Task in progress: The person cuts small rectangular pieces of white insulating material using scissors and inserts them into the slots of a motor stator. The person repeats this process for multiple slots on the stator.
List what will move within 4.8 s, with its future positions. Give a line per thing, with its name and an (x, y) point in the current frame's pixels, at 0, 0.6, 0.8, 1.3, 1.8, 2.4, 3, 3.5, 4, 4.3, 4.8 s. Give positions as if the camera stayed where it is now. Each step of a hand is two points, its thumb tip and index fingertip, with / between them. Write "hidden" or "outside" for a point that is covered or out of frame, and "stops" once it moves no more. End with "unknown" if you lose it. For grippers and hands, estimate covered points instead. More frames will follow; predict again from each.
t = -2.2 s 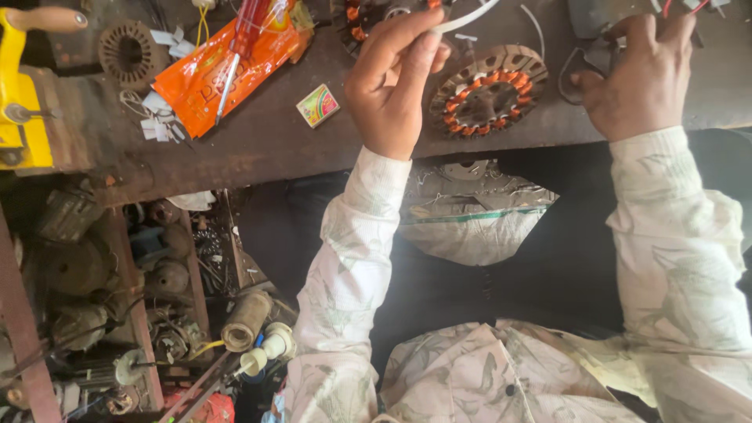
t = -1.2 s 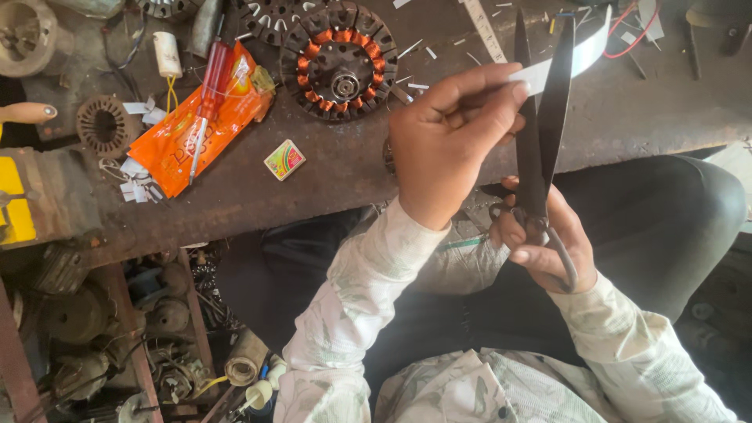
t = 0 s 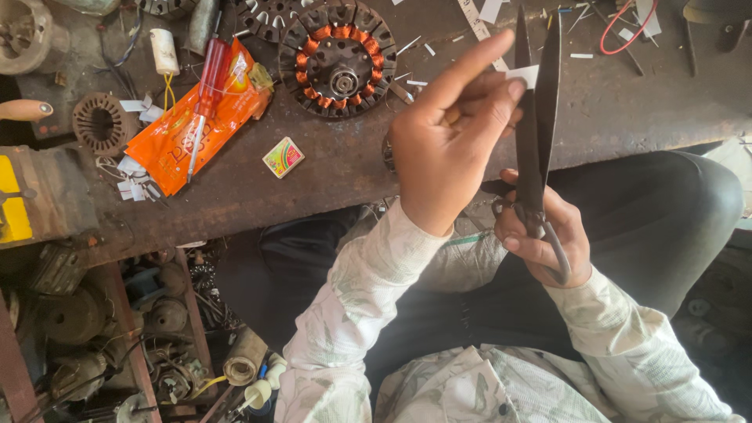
large metal scissors: (533, 159) (530, 161) (532, 150) (491, 52) (481, 49) (458, 44) stops
small white insulating piece: (523, 78) (517, 80) (498, 65) (377, 55) (432, 71) (475, 95) (453, 100) (480, 98) (466, 81) (460, 94) (459, 97)
left hand: (507, 94)/(503, 55) (505, 96)/(504, 71) (487, 80)/(486, 63) (360, 68)/(357, 64) (423, 78)/(421, 69) (461, 103)/(462, 92) (448, 101)/(444, 102) (455, 108)/(459, 98) (457, 94)/(456, 85) (451, 97)/(456, 88) (447, 94)/(446, 96)
right hand: (509, 247)/(504, 178) (504, 242)/(506, 180) (508, 234)/(512, 165) (503, 84)/(518, 54) (447, 82)/(449, 64) (480, 92)/(492, 89) (468, 98)/(474, 95) (477, 93)/(485, 84) (478, 82)/(484, 79) (470, 96)/(476, 99) (474, 110)/(487, 95)

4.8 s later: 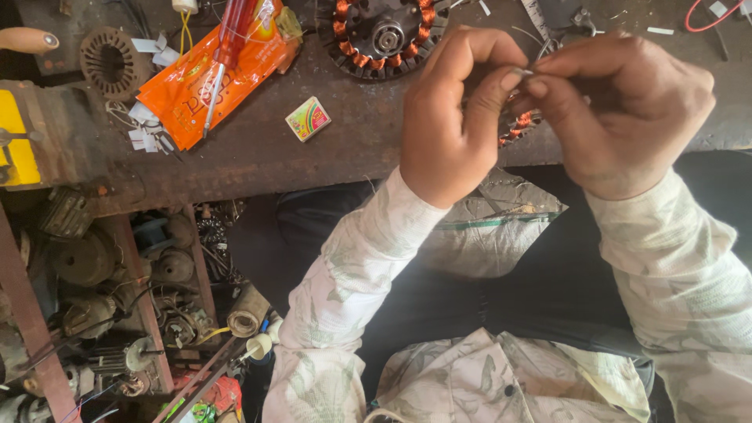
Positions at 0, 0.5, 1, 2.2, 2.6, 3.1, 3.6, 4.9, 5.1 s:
small white insulating piece: (523, 73) (526, 89) (528, 102) (516, 150) (518, 150) (522, 150) (522, 149) (508, 134) (491, 115)
copper-wound motor stator with shaft: (510, 118) (510, 118) (502, 111) (505, 136) (513, 139) (514, 138) (517, 137) (508, 121) (492, 121)
left hand: (511, 68)/(508, 70) (497, 68)/(478, 49) (501, 125)/(496, 99) (472, 170)/(497, 150) (497, 171)/(507, 156) (502, 166)/(509, 156) (504, 168)/(513, 153) (488, 147)/(478, 133) (487, 136)/(447, 124)
right hand: (538, 89)/(557, 73) (581, 54)/(589, 45) (544, 107)/(544, 109) (527, 147)/(532, 151) (533, 150)/(533, 156) (537, 149)/(540, 152) (535, 147)/(536, 158) (525, 146)/(525, 137) (526, 128)/(553, 92)

